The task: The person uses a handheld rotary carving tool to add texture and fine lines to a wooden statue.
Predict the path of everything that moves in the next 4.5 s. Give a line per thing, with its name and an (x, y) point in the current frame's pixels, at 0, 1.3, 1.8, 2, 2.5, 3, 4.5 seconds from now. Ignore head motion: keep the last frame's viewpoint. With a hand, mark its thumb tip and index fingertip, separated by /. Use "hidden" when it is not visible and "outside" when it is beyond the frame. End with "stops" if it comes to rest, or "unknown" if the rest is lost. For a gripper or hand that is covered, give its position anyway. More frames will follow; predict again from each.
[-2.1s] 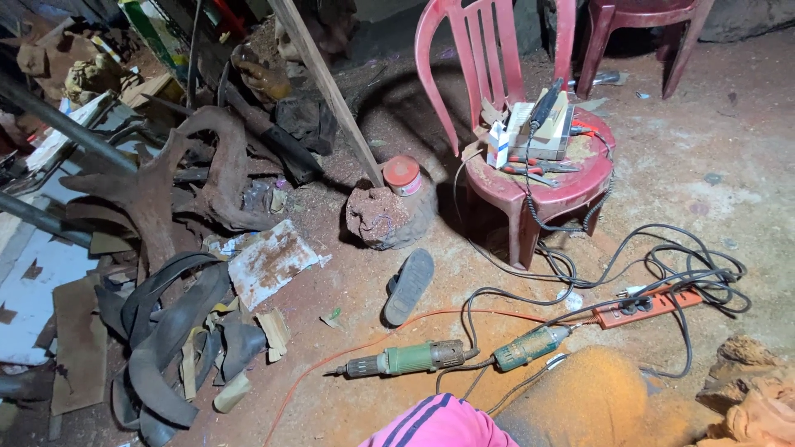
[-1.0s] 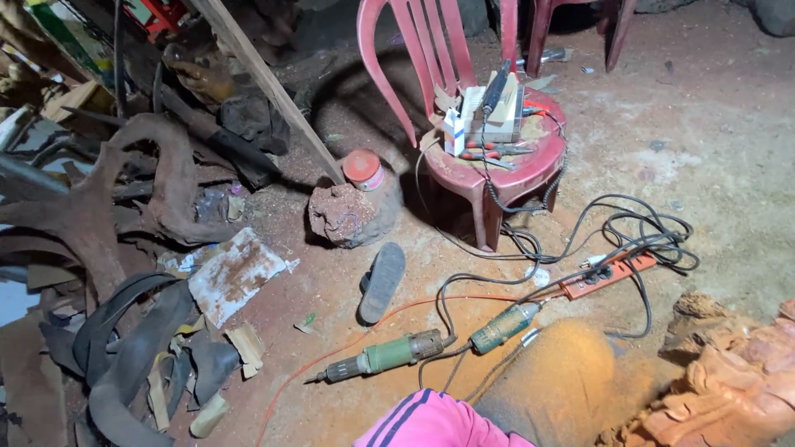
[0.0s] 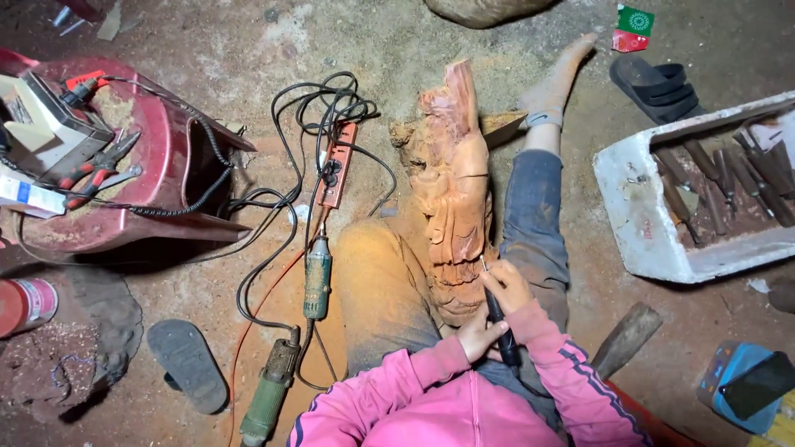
black handheld rotary carving tool: (499, 323) (500, 315) (500, 316) (500, 317) (496, 316) (489, 313) (481, 317)
left hand: (504, 324)/(502, 310) (505, 310)/(503, 303) (505, 311)/(502, 305) (504, 310)/(502, 305) (502, 321)/(501, 303) (493, 324)/(494, 303) (485, 324)/(486, 314)
right hand: (480, 275)/(482, 280) (475, 263)/(481, 278) (473, 266)/(479, 278) (474, 266)/(479, 277) (511, 241)/(506, 248) (514, 211)/(513, 203) (637, 281)/(638, 276)

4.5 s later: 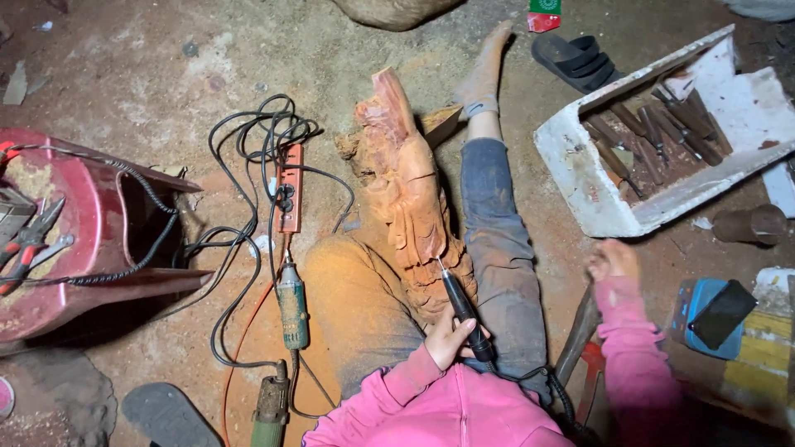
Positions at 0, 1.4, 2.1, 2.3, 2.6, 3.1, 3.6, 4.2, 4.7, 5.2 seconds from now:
black handheld rotary carving tool: (466, 315) (464, 314) (466, 317) (465, 319) (460, 316) (458, 318) (457, 305) (450, 294) (435, 277) (435, 275)
left hand: (471, 322)/(471, 310) (467, 308)/(464, 304) (470, 311)/(468, 309) (469, 312)/(466, 310) (466, 312)/(463, 309) (467, 315)/(461, 310) (463, 304)/(462, 301) (452, 291)/(455, 290) (432, 285)/(441, 280) (433, 281)/(440, 282)
right hand: (605, 249)/(606, 244) (442, 264)/(456, 282) (442, 272)/(456, 288) (440, 272)/(455, 289) (446, 263)/(455, 284) (443, 267)/(448, 284) (444, 254)/(453, 270) (437, 247)/(452, 262) (434, 240)/(446, 254) (432, 237)/(445, 254)

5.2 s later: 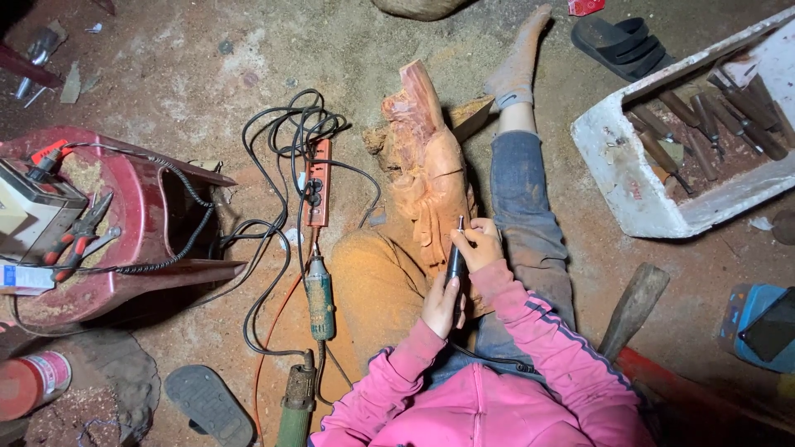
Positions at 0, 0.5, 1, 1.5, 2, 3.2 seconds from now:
black handheld rotary carving tool: (453, 273) (453, 273) (454, 274) (454, 277) (452, 283) (431, 276)
left hand: (451, 279)/(458, 281) (451, 280)/(458, 282) (451, 281)/(458, 284) (450, 282)/(457, 282) (446, 288)/(454, 288) (431, 289)/(431, 261)
right hand: (451, 234)/(464, 251) (452, 236)/(464, 252) (452, 237)/(465, 253) (452, 238)/(467, 256) (449, 243)/(466, 262) (448, 249)/(439, 257)

